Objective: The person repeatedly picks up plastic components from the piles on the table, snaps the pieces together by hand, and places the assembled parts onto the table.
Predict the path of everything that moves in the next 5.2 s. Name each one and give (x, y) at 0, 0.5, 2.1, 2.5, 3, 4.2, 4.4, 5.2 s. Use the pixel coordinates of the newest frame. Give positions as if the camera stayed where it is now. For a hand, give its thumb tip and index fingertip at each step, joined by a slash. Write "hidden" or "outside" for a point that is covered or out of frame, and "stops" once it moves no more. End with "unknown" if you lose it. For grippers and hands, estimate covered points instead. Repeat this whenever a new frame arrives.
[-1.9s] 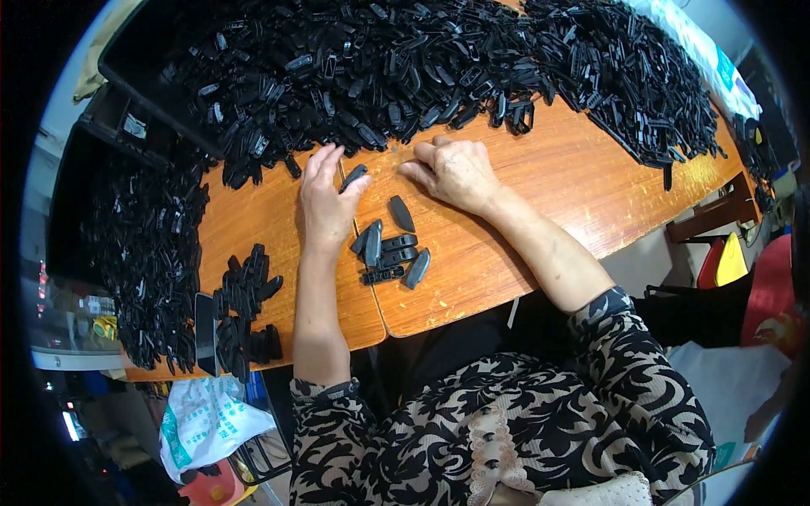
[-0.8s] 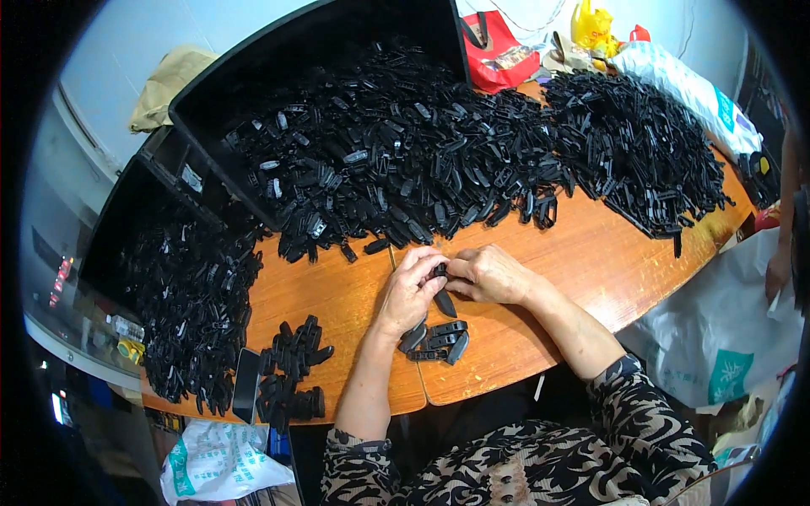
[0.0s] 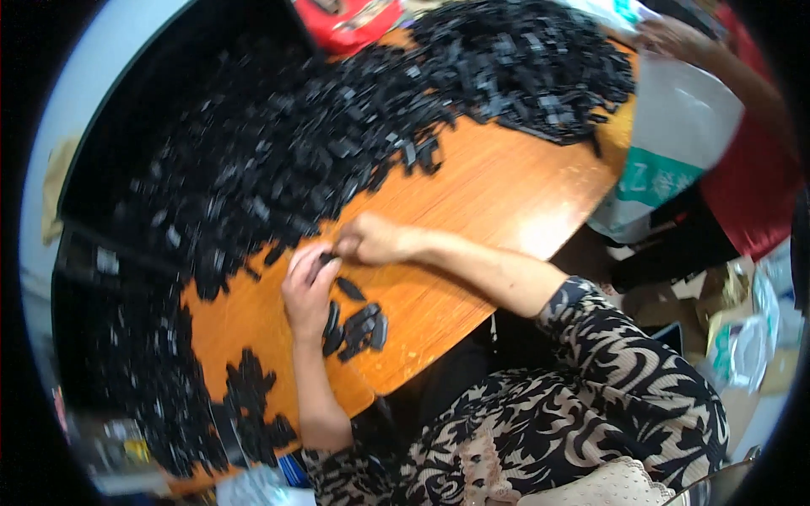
black plastic clip shell: (327, 258) (317, 268) (334, 286) stops
black plastic clip shell: (273, 254) (273, 254) (292, 259) (303, 257) (332, 254) (336, 256) (328, 282) (345, 282)
black plastic clip shell: (252, 272) (252, 272) (252, 272) (252, 272) (252, 272) (260, 268) (261, 268) (329, 258)
left hand: (333, 263)/(329, 250) (346, 267)/(335, 242) (297, 265)/(293, 248) (316, 263)/(308, 245) (338, 264)/(331, 247) (303, 254)/(280, 230) (267, 275)/(248, 270) (338, 265)/(332, 245)
right hand: (339, 249)/(339, 249) (336, 252)/(347, 259) (384, 190)/(370, 178) (347, 228)/(346, 220) (332, 243)/(332, 248) (338, 254)/(360, 252) (329, 277)/(352, 261) (331, 257)/(340, 260)

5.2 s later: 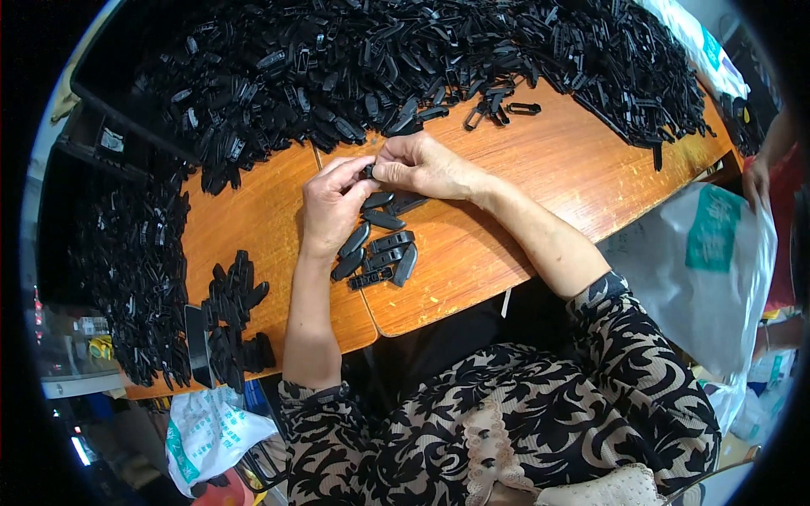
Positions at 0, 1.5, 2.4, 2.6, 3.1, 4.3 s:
black plastic clip shell: (368, 171) (435, 234) stops
black plastic clip shell: hidden hidden (309, 177) (309, 177) (309, 177) (373, 169)
left hand: (373, 182)/(374, 159) (213, 152)/(191, 163) (210, 146)/(199, 160) (228, 134)/(216, 147) (294, 143)/(276, 154) (379, 180)/(377, 158)
right hand: (372, 170)/(378, 177) (404, 138)/(409, 135) (415, 138)/(410, 118) (416, 133)/(411, 113) (382, 156)/(398, 158) (378, 163)/(387, 175)

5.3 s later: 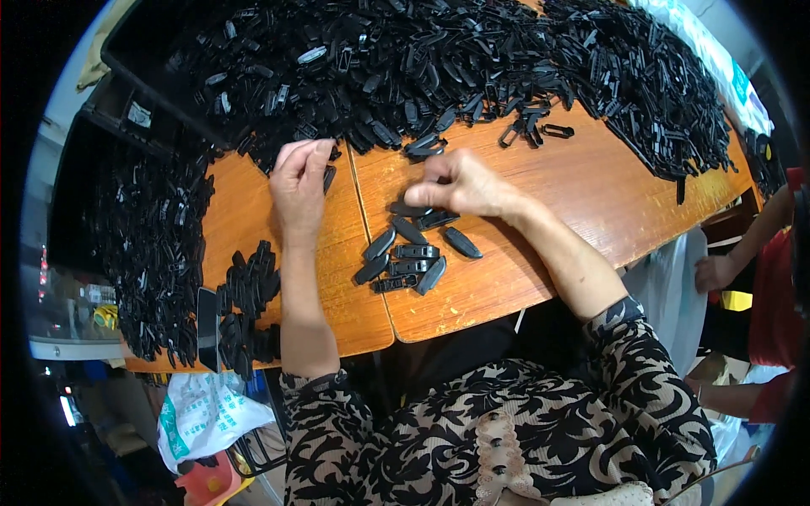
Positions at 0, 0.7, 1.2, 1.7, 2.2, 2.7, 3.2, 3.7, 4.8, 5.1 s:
black plastic clip shell: (328, 178) (373, 175) (378, 171) (402, 161) (411, 170) (414, 172) (409, 171) (410, 160) (420, 185) (422, 180)
black plastic loop insert: hidden hidden (444, 135) (422, 158) (420, 166) hidden hidden hidden hidden hidden
left hand: (341, 154)/(337, 143) (370, 181)/(374, 160) (394, 180)/(382, 163) (413, 168)/(407, 152) (418, 182)/(412, 164) (421, 183)/(417, 165) (418, 183)/(417, 164) (393, 162)/(389, 142) (398, 184)/(403, 171) (404, 188)/(411, 165)
right hand: (407, 202)/(431, 201) (428, 173)/(447, 159) (436, 148)/(451, 141) (419, 174)/(433, 174) (424, 154)/(425, 166) (419, 171)/(433, 177) (411, 172)/(428, 176) (413, 159)/(430, 182) (420, 195)/(434, 184) (425, 189)/(434, 173)

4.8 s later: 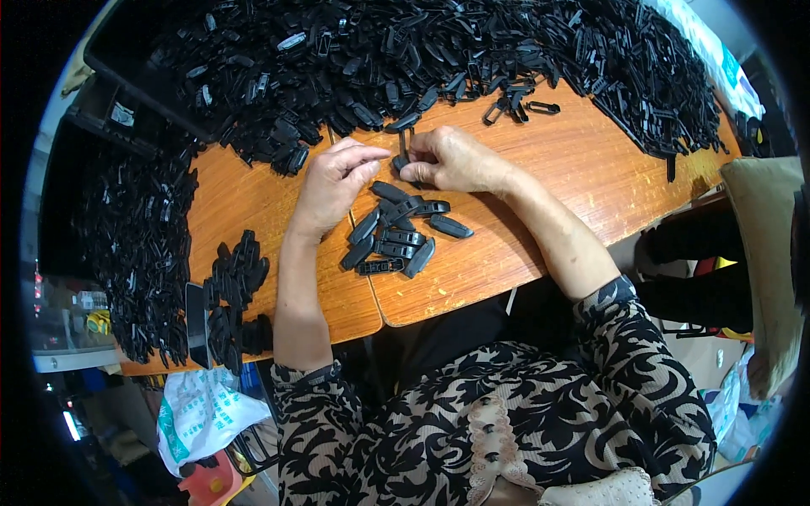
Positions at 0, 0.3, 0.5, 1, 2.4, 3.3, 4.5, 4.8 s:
black plastic clip shell: (402, 167) (405, 161) (399, 146) (393, 139) (390, 150) (380, 183) stops
black plastic clip shell: hidden hidden hidden hidden hidden (287, 153) (358, 138) (392, 148)
left hand: (379, 166)/(384, 152) (385, 170)/(392, 147) (389, 164)/(390, 137) (390, 157)/(394, 123) (383, 157)/(391, 139) (296, 155)/(284, 147) (353, 152)/(356, 128) (391, 165)/(389, 143)
right hand: (402, 176)/(416, 165) (407, 170)/(416, 154) (402, 158)/(403, 143) (396, 151)/(388, 129) (388, 179)/(394, 164) (432, 141)/(431, 123) (408, 135)/(408, 135) (401, 139)/(403, 153)

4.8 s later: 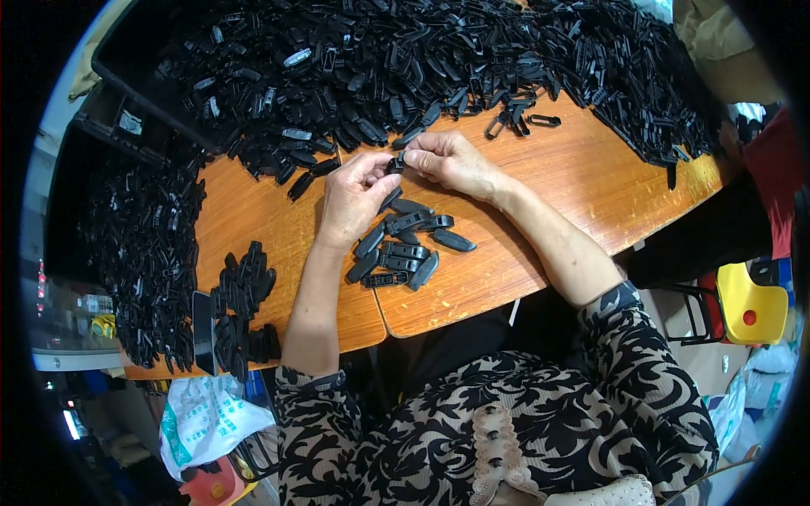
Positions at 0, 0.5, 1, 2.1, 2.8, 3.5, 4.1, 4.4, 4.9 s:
black plastic clip shell: (395, 164) (397, 171) (404, 169) (418, 196) stops
black plastic clip shell: hidden hidden hidden (390, 167) (398, 168) (418, 169) (423, 178) stops
black plastic clip shell: hidden hidden hidden hidden hidden hidden (359, 160) (380, 164) (386, 161)
black plastic loop insert: hidden hidden hidden hidden hidden hidden hidden (438, 133) (410, 141)
left hand: (394, 180)/(393, 159) (401, 182)/(402, 161) (393, 179)/(397, 156) (377, 173)/(385, 159) (384, 170)/(393, 159) (337, 153)/(332, 147) (366, 163)/(360, 133) (370, 167)/(377, 155) (378, 166)/(382, 153)
right hand: (404, 155)/(406, 168) (401, 167)/(413, 180) (405, 175)/(412, 178) (410, 144)/(412, 158) (397, 169)/(417, 178) (401, 185)/(430, 183) (451, 140)/(468, 130) (446, 146)/(451, 138) (414, 133)/(410, 120)

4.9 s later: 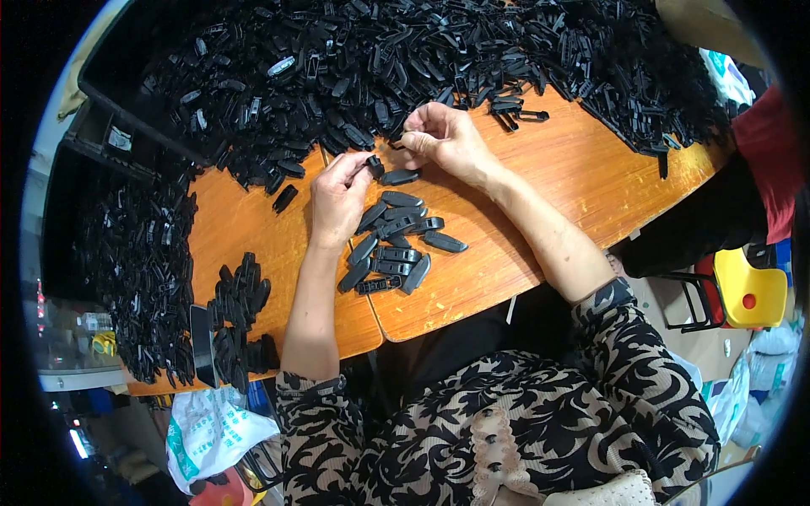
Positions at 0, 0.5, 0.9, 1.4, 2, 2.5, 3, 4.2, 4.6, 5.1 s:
black plastic clip shell: (375, 166) (376, 167) (383, 167) (383, 169) (384, 166) (395, 187) stops
black plastic clip shell: (285, 197) (285, 197) (285, 197) (285, 197) (306, 182) (320, 172) (363, 161) (379, 166) (393, 142) (407, 167)
black plastic loop insert: (397, 144) (389, 154) (385, 160) hidden hidden hidden hidden hidden hidden hidden
left hand: (367, 171)/(370, 158) (371, 171)/(376, 159) (372, 171)/(378, 158) (373, 172)/(383, 160) (294, 157)/(294, 151) (321, 175)/(312, 169) (361, 168)/(363, 152) (374, 166)/(384, 152) (365, 159)/(366, 135) (499, 261)/(478, 173)
right hand: (401, 136)/(397, 123) (393, 146)/(389, 145) (389, 155)/(394, 154) (377, 164)/(395, 158) (386, 171)/(406, 171) (499, 112)/(499, 105) (429, 124)/(426, 119) (377, 161)/(390, 158) (393, 148)/(411, 156) (416, 108)/(412, 133)

